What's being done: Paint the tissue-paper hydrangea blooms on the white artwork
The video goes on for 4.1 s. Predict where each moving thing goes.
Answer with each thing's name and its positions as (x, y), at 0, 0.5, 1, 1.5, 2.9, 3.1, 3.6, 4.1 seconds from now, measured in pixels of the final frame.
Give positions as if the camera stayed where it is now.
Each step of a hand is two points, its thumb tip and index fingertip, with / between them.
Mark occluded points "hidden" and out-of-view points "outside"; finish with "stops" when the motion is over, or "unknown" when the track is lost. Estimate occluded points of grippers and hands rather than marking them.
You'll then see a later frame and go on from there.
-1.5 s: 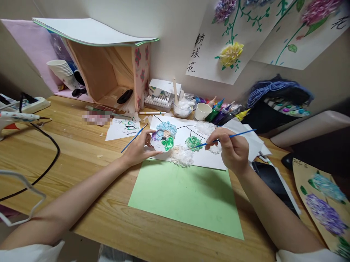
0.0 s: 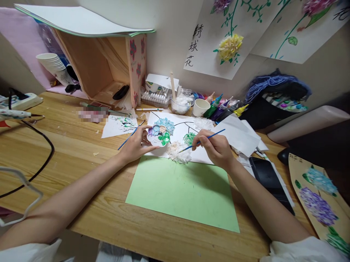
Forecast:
blue paintbrush: (201, 141) (196, 136) (197, 136) (200, 145) (199, 143) (196, 145) (201, 143) (197, 145)
right hand: (199, 138)/(192, 148) (194, 137)/(185, 136) (197, 137)/(187, 137) (198, 142)/(193, 152) stops

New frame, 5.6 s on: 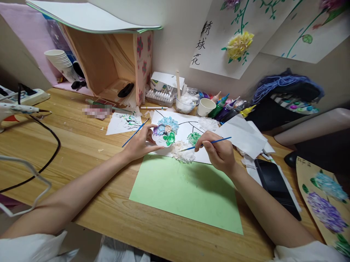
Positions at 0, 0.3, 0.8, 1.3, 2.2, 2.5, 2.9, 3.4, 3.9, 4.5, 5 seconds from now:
blue paintbrush: (205, 144) (206, 144) (202, 146) (199, 149) (197, 152) (201, 142) (197, 141) (204, 152) (195, 155) stops
right hand: (203, 142)/(195, 150) (203, 143)/(196, 151) (201, 144)/(194, 152) (198, 148)/(192, 154) (195, 152)/(190, 157) (199, 143)/(190, 142) (197, 142)/(187, 141) (203, 151)/(194, 157) (192, 156)/(187, 160) stops

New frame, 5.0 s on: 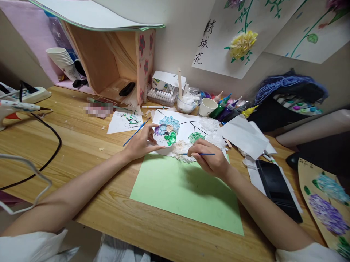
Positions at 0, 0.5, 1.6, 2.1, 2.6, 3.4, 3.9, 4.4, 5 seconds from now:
blue paintbrush: (197, 154) (199, 155) (200, 154) (210, 147) (200, 142) (205, 147) (200, 149) (206, 146) (201, 141)
right hand: (192, 155)/(188, 158) (194, 155)/(191, 158) (196, 155)/(191, 158) (206, 149)/(195, 147) (198, 143)/(189, 142) (203, 146)/(195, 152) (200, 148)/(192, 153) (206, 145)/(195, 148) (200, 142)/(191, 140)

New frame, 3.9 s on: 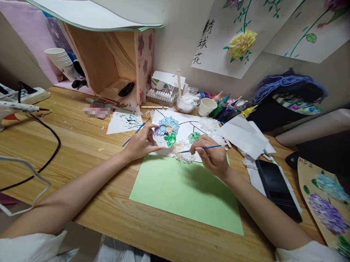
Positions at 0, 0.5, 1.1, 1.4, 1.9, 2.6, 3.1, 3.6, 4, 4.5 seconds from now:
blue paintbrush: (200, 149) (205, 146) (200, 141) (213, 149) (203, 150) (204, 142) (205, 142) (204, 149) (202, 148) (207, 147)
right hand: (199, 148)/(192, 154) (206, 145)/(195, 148) (200, 142)/(191, 140) (213, 147)/(200, 152) (201, 150)/(192, 154) (203, 144)/(192, 142) (205, 144)/(194, 142) (203, 148)/(193, 152) (203, 147)/(194, 151) (206, 145)/(196, 150)

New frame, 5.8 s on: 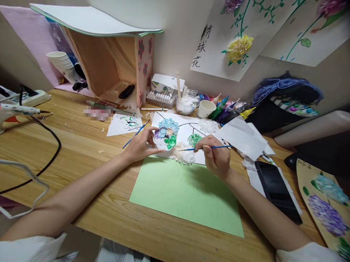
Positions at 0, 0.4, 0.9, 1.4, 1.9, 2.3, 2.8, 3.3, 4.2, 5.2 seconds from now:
blue paintbrush: (204, 148) (211, 147) (201, 143) (228, 146) (218, 158) (215, 156) (219, 156) (217, 143) (203, 147) (211, 151)
small paint palette: (165, 139) (164, 139) (165, 140) (163, 137) (162, 135) (162, 136) (163, 137) (167, 126) (171, 135) (164, 127)
left hand: (163, 151)/(159, 130) (163, 151)/(159, 130) (163, 151)/(159, 131) (162, 148)/(156, 129) (161, 146)/(154, 128) (161, 146)/(155, 128) (161, 147)/(156, 128) (166, 137)/(156, 119) (172, 147)/(165, 126) (166, 138)/(156, 121)
right hand: (203, 146)/(195, 151) (210, 146)/(199, 148) (199, 144)/(189, 141) (230, 145)/(220, 145) (221, 157)/(212, 158) (218, 155)/(210, 157) (221, 155)/(212, 155) (218, 148)/(212, 144) (206, 151)/(197, 145) (216, 152)/(209, 153)

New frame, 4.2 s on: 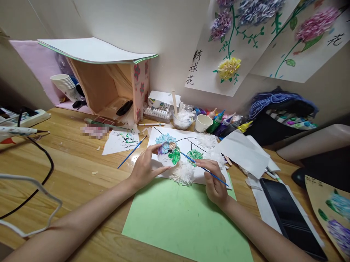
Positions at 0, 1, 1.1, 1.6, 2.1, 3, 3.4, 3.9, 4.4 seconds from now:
blue paintbrush: (202, 167) (211, 172) (209, 174) (210, 174) (210, 175) (210, 178) (211, 172) (200, 164) (209, 170)
small paint palette: (168, 154) (161, 145) (160, 145) (161, 145) (162, 146) (162, 146) (163, 147) (167, 152) (166, 148)
left hand: (169, 167)/(161, 145) (164, 156)/(152, 139) (163, 155)/(151, 139) (164, 157)/(152, 140) (165, 157)/(153, 140) (165, 158)/(154, 140) (165, 159)/(155, 140) (168, 164)/(160, 143) (167, 161)/(158, 141)
right hand: (205, 172)/(195, 165) (216, 173)/(208, 174) (215, 174)/(208, 176) (214, 174)/(208, 176) (214, 174)/(209, 176) (215, 177)/(208, 180) (217, 176)/(211, 175) (205, 170)/(196, 164) (215, 174)/(206, 172)

